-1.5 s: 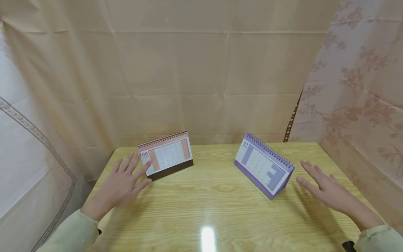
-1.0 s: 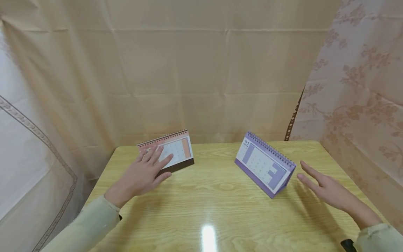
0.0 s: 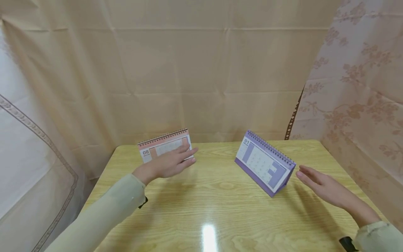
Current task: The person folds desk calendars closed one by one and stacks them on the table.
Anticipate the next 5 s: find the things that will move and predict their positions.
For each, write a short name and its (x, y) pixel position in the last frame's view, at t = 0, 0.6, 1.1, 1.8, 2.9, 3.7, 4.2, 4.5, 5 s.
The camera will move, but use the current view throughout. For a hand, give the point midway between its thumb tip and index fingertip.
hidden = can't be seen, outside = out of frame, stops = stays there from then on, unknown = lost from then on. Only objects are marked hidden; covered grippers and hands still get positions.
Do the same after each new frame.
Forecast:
left hand: (197, 154) (201, 150) (212, 146) (238, 135) (254, 132) stops
right hand: (300, 170) (301, 172) (297, 170) (295, 169) stops

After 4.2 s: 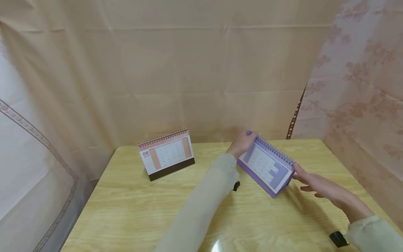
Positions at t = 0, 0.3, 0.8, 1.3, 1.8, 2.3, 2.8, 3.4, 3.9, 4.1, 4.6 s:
right hand: (294, 169) (295, 170) (295, 169) (295, 168) (295, 169) (295, 171) (294, 169) (296, 168) (297, 162) (297, 158) (297, 155)

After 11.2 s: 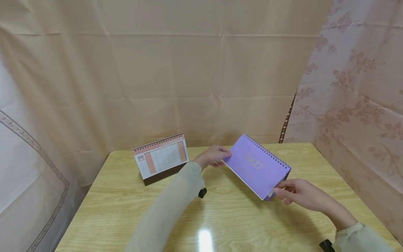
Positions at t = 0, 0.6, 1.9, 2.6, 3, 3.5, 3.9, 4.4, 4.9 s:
left hand: (231, 157) (235, 159) (237, 153) (241, 152) (241, 153) (241, 154) (240, 154) (239, 157) (237, 158)

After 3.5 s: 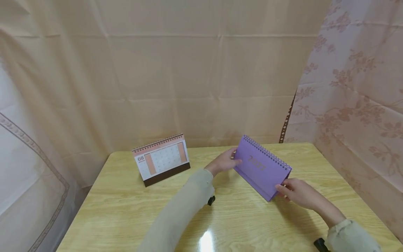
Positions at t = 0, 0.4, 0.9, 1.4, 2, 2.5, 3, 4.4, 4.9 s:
purple desk calendar: (262, 167) (262, 168) (261, 169) (260, 170) (260, 170) (260, 170) (257, 169) (211, 173) (202, 179)
left hand: (241, 154) (240, 155) (239, 157) (237, 158) (237, 162) (236, 164) (232, 162) (185, 181) (178, 188)
right hand: (279, 190) (276, 193) (272, 191) (271, 190) (271, 190) (274, 193) (274, 191) (238, 183) (232, 186)

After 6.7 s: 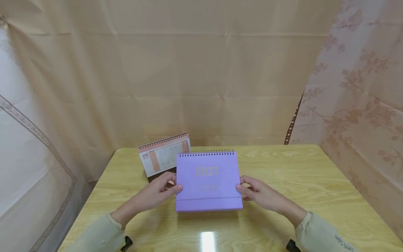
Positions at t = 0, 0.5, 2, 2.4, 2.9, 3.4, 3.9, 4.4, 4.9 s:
purple desk calendar: (208, 181) (209, 182) (212, 182) (212, 182) (211, 183) (213, 184) (213, 187) stops
left hand: (179, 187) (182, 186) (187, 180) (187, 175) (189, 174) (191, 175) (193, 176) stops
right hand: (239, 190) (235, 186) (237, 176) (237, 176) (238, 175) (239, 175) stops

